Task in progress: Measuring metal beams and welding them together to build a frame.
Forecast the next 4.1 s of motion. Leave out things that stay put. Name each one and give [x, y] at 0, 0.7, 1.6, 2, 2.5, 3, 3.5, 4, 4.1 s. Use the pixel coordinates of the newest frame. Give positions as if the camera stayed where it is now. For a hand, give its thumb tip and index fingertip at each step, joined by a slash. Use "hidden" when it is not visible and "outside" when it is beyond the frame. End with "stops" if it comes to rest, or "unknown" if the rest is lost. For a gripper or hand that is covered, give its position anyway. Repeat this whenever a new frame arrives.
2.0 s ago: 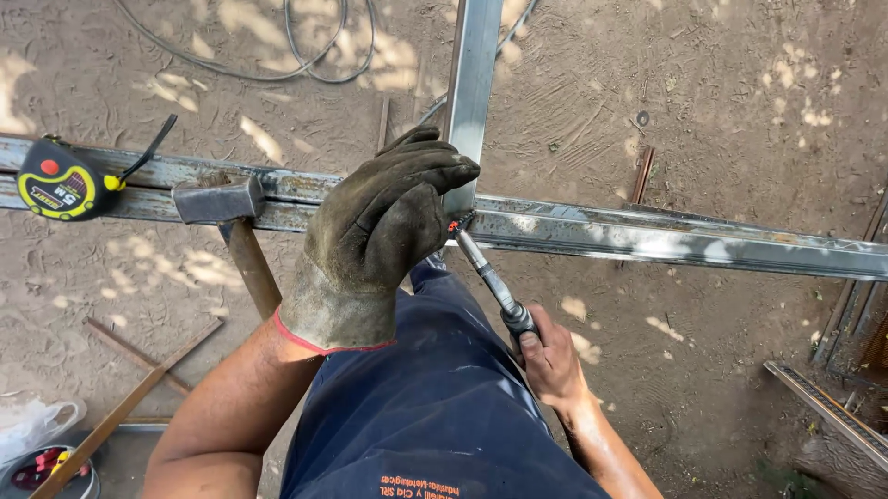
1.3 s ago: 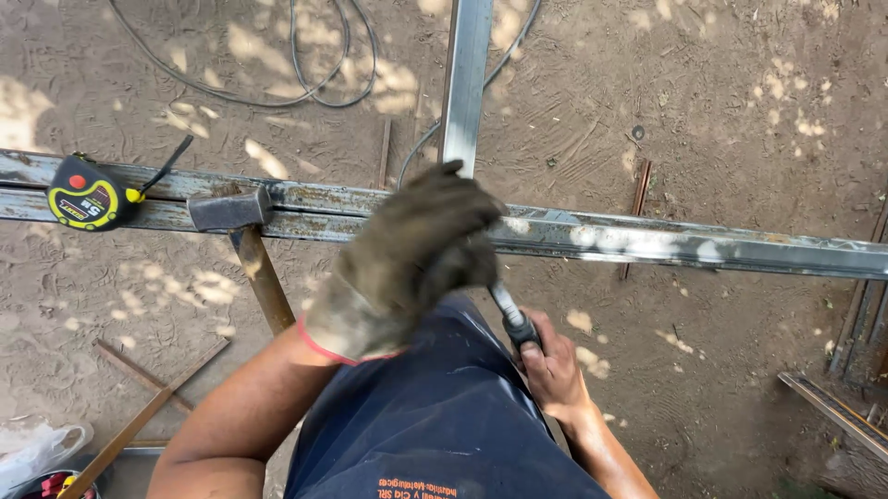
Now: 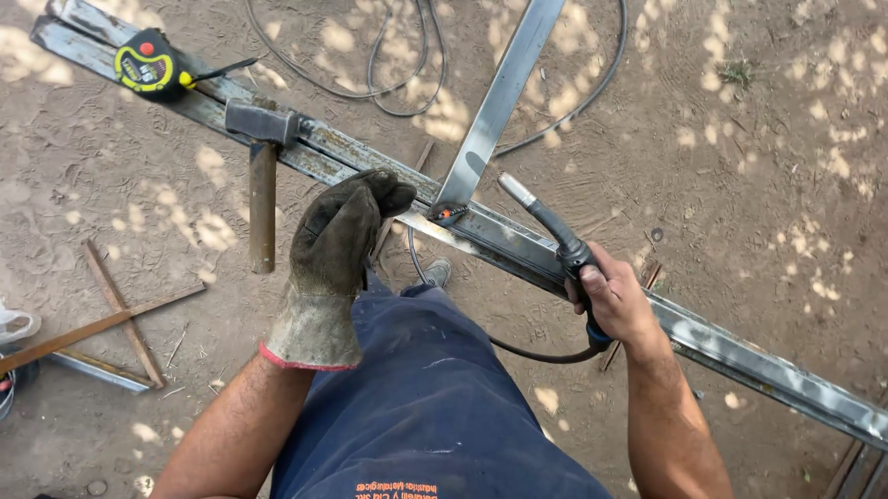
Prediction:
black MIG welding torch: [572, 249] [584, 228] outside outside outside outside outside outside outside
left hand: [366, 188]/[390, 173] [357, 117]/[378, 119] [625, 332]/[637, 341] [752, 422]/[768, 427] outside outside outside outside outside
right hand: [582, 266]/[563, 265] [589, 236]/[571, 252] outside outside unknown

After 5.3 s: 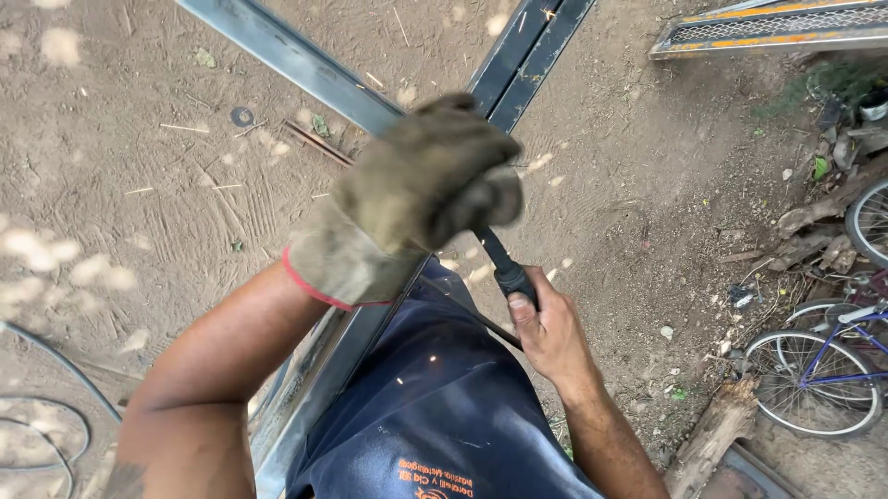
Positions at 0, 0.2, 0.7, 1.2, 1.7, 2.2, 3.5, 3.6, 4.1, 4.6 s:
black MIG welding torch: [511, 276] [521, 269] [513, 271] [511, 273] [513, 273] [513, 276] [532, 268] [529, 273] [517, 272] [534, 273]
left hand: [511, 193]/[504, 171] [422, 123]/[462, 97] [419, 115]/[463, 97] [510, 213]/[519, 186] [452, 135]/[464, 104] [523, 222]/[513, 192] [421, 102]/[470, 86] [411, 106]/[464, 87] [526, 211]/[529, 178] [463, 127]/[501, 103]
right hand: [518, 303]/[509, 280] [538, 288]/[498, 281] [522, 295]/[505, 288] [521, 289]/[500, 288] [520, 293]/[508, 292] [522, 295]/[507, 291] [542, 291]/[507, 281] [540, 293]/[510, 281] [523, 290]/[506, 290] [541, 289]/[518, 280]

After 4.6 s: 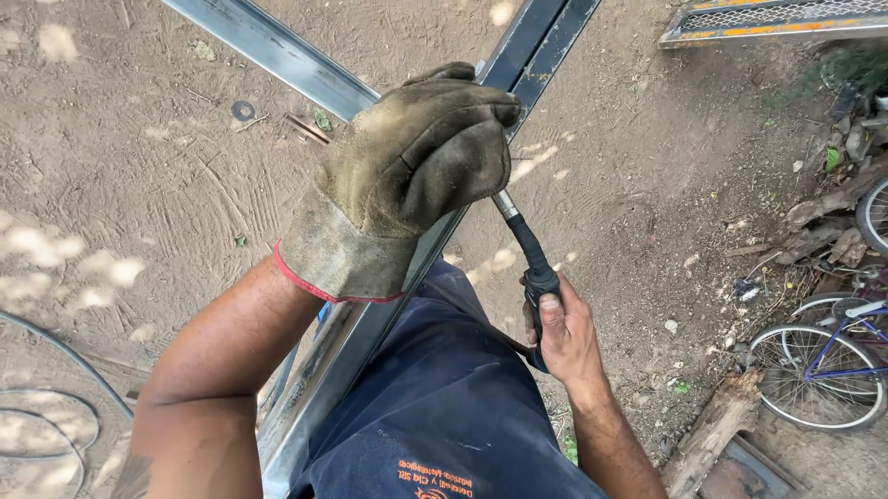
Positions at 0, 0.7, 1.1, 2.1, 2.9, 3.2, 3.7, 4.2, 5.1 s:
left hand: [468, 146]/[508, 116] [549, 241]/[543, 214] [484, 134]/[494, 114] [469, 156]/[508, 124] [502, 205]/[534, 157] [467, 150]/[495, 117] [522, 241]/[538, 204] [484, 161]/[517, 124] [478, 126]/[504, 114]
right hand: [548, 297]/[523, 284] [544, 297]/[522, 295] [538, 310]/[521, 304] [545, 302]/[521, 289] [548, 299]/[521, 282] [533, 302]/[515, 298] [531, 299]/[518, 305] [543, 301]/[520, 288] [559, 297]/[519, 281]

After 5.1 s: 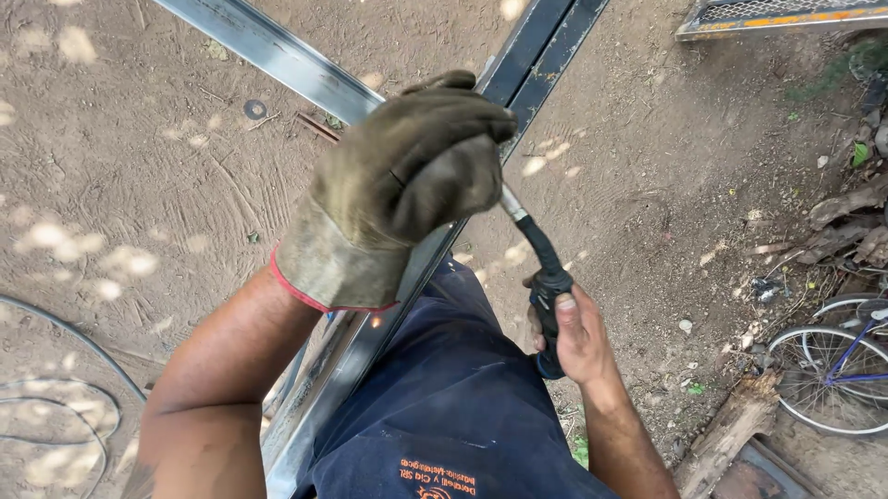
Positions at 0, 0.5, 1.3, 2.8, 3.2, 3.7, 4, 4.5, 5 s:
black MIG welding torch: [551, 279] [529, 282] [544, 285] [527, 282] [529, 287] [546, 280] [536, 283] [537, 286] [544, 285]
left hand: [477, 137]/[504, 124] [453, 166]/[499, 131] [483, 179]/[513, 134] [511, 221]/[532, 178] [547, 250]/[540, 212] [436, 142]/[482, 117] [453, 156]/[503, 134] [535, 250]/[550, 210] [415, 162]/[465, 119]
right hand: [564, 304]/[525, 286] [537, 305]/[521, 303] [553, 308]/[525, 290] [536, 304]/[520, 302] [536, 305]/[521, 304] [555, 305]/[525, 288] [545, 305]/[519, 290] [545, 301]/[522, 297] [557, 316]/[526, 295]

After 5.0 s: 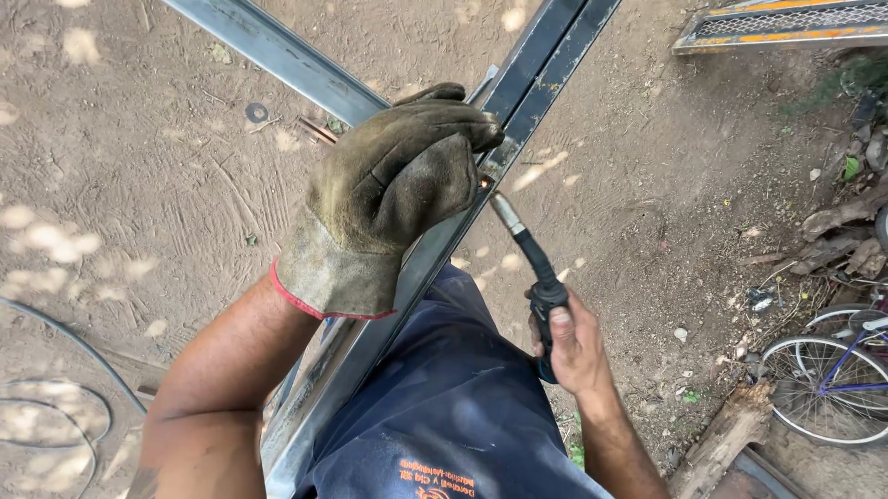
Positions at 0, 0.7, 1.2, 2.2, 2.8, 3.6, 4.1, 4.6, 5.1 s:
left hand: [430, 166]/[477, 125] [536, 248]/[544, 210] [493, 187]/[525, 151] [461, 167]/[498, 142] [529, 251]/[549, 197] [521, 245]/[546, 196] [475, 189]/[517, 150] [521, 239]/[537, 199] [499, 203]/[533, 162]
right hand: [560, 320]/[529, 299] [540, 311]/[520, 307] [551, 308]/[524, 293] [544, 312]/[520, 300] [546, 308]/[522, 299] [546, 308]/[523, 299] [550, 312]/[523, 296] [541, 308]/[521, 302] [553, 311]/[524, 295]

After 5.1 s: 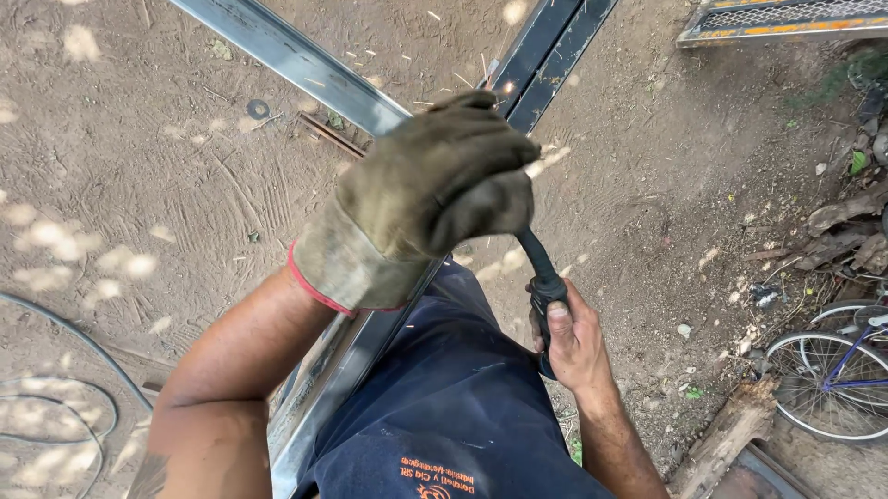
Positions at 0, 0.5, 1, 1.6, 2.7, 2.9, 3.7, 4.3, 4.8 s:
black MIG welding torch: [547, 287] [541, 284] [546, 288] [535, 288] [532, 289] [528, 288] stops
left hand: [500, 200]/[535, 159] [521, 230]/[545, 186] [496, 214]/[535, 170] [517, 242]/[544, 196] [419, 144]/[470, 104] [467, 142]/[484, 69] [479, 96]/[482, 64] [470, 94]/[490, 74] [527, 200]/[546, 149]
right hand: [555, 309]/[527, 293] [548, 306]/[526, 300] [554, 309]/[527, 292] [543, 308]/[523, 304] [543, 316]/[519, 293] [538, 313]/[514, 287] [531, 306]/[508, 282] [532, 307]/[509, 283] [533, 311]/[513, 292]

